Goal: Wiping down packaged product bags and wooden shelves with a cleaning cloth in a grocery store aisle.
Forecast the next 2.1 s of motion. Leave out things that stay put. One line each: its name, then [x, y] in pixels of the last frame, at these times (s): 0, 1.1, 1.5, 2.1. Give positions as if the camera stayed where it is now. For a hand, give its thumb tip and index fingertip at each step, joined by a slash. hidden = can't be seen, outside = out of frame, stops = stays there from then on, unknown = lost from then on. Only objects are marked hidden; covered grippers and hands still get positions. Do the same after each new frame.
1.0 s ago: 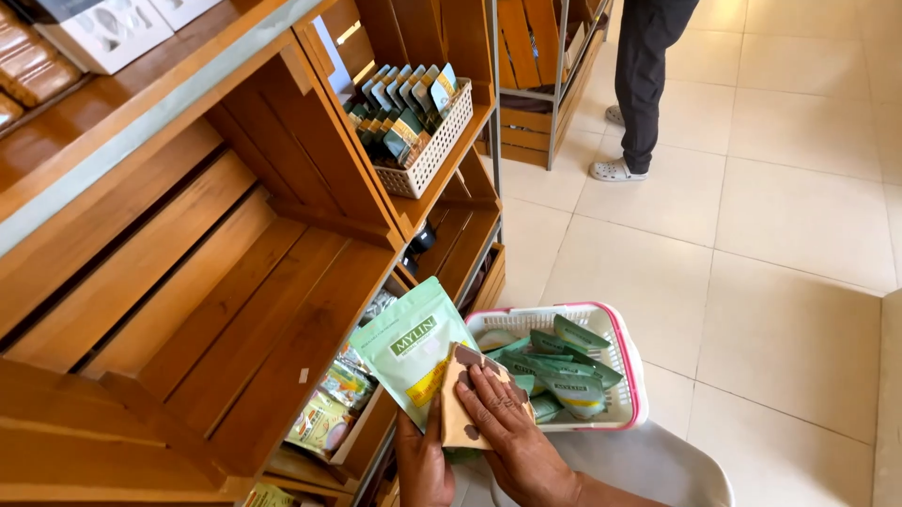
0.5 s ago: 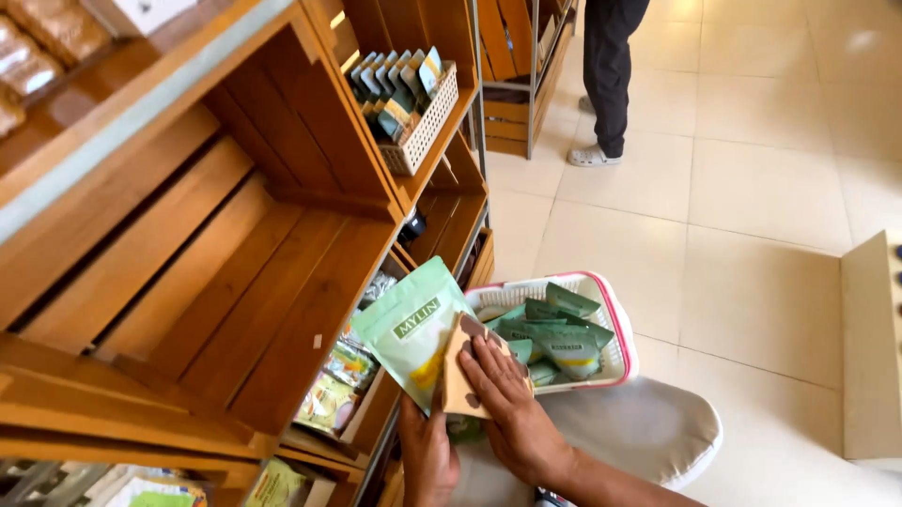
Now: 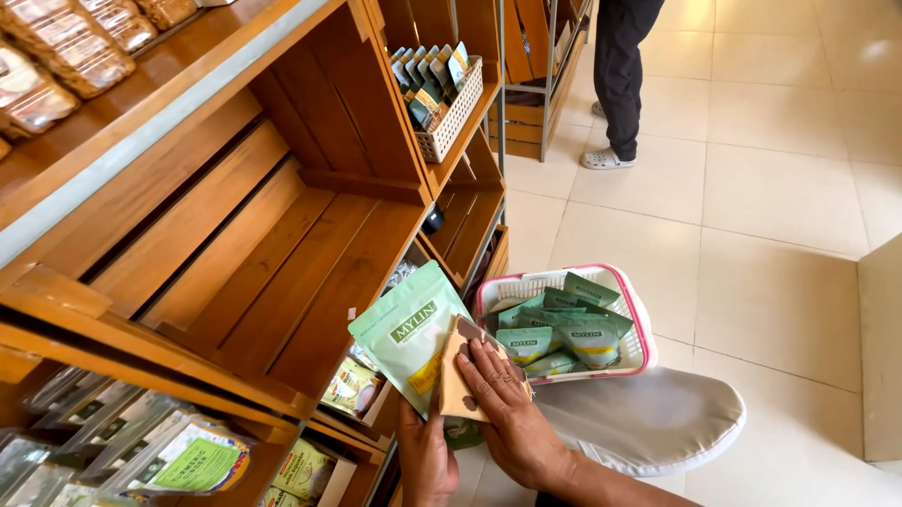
mint green Mylin pouch: [416, 339] [392, 346] [425, 306] [530, 236]
beige cloth with brown spots: [476, 370] [451, 381] [477, 342] [554, 287]
left hand: [440, 394]/[426, 368] [417, 398]/[405, 371] [439, 357]/[430, 332] [509, 276]/[521, 265]
right hand: [488, 417]/[462, 355] [462, 426]/[435, 366] [485, 387]/[464, 328] [563, 321]/[546, 265]

